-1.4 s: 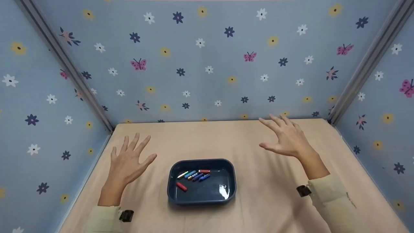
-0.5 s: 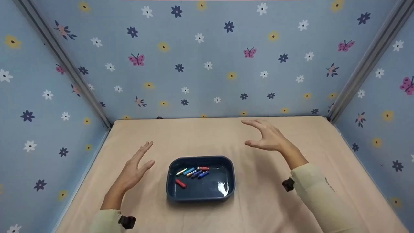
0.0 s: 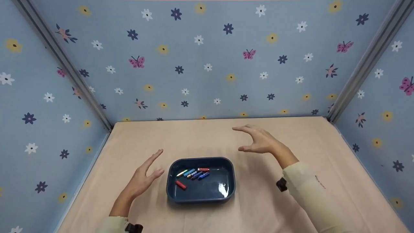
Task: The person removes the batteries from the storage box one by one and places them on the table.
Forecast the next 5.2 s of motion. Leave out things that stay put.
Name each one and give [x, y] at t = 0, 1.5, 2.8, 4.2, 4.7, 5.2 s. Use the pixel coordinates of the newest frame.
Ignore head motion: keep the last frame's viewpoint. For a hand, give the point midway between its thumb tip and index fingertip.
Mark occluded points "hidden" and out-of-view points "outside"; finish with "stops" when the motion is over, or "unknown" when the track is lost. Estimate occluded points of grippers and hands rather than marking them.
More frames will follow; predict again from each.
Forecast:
red battery with white tip: [204, 170] [204, 170] [204, 170] [207, 176] stops
left hand: [159, 157] [167, 174] stops
right hand: [231, 136] [205, 149] [199, 162] [202, 175] stops

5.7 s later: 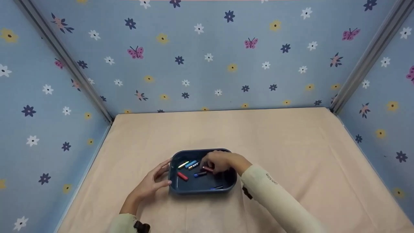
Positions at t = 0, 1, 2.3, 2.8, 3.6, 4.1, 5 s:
red battery with white tip: [208, 169] [205, 160] [243, 153] [243, 158] [242, 161] stops
right hand: [202, 168] [199, 158] [236, 150] [237, 156] [236, 158] [238, 150] [223, 148]

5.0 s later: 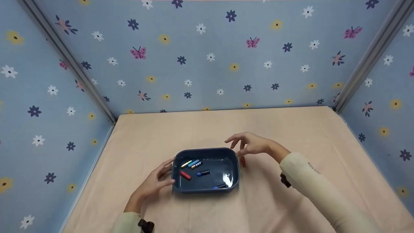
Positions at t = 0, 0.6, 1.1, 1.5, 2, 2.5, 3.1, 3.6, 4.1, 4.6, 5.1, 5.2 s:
right hand: [226, 147] [212, 163] [206, 171] [208, 175] [209, 180] [213, 183] [217, 183] [218, 183] [211, 181] [214, 182] stops

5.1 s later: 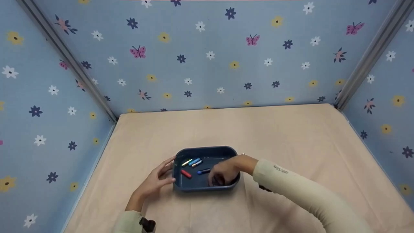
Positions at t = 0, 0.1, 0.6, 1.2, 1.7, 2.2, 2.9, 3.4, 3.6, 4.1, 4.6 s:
dark blue battery: hidden hidden hidden [216, 175] [211, 163] [219, 156] [242, 148] [249, 148] [248, 150] [249, 155] [248, 157]
right hand: [215, 180] [216, 180] [215, 181] [212, 172] [206, 161] [214, 154] [237, 147] [245, 146] [244, 149] [243, 154] [242, 156]

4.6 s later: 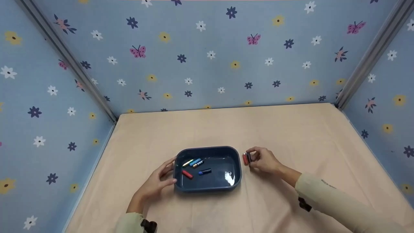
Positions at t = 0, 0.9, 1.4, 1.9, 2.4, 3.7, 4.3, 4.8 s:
right hand: [244, 156] [245, 151] [244, 148] [234, 145] [224, 146] [201, 161] [199, 171] [200, 172]

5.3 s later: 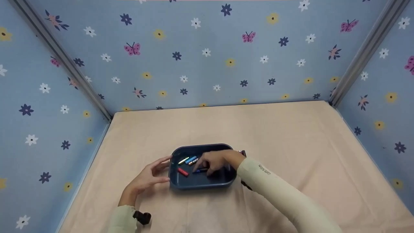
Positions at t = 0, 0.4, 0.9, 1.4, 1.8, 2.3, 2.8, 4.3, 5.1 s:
black battery with blue end: [201, 170] [204, 170] [206, 171] [206, 169] [207, 168] [211, 167] [216, 165] [247, 147] [248, 153]
right hand: [196, 171] [198, 170] [200, 170] [201, 168] [201, 167] [204, 166] [208, 162] [241, 146] [242, 152]

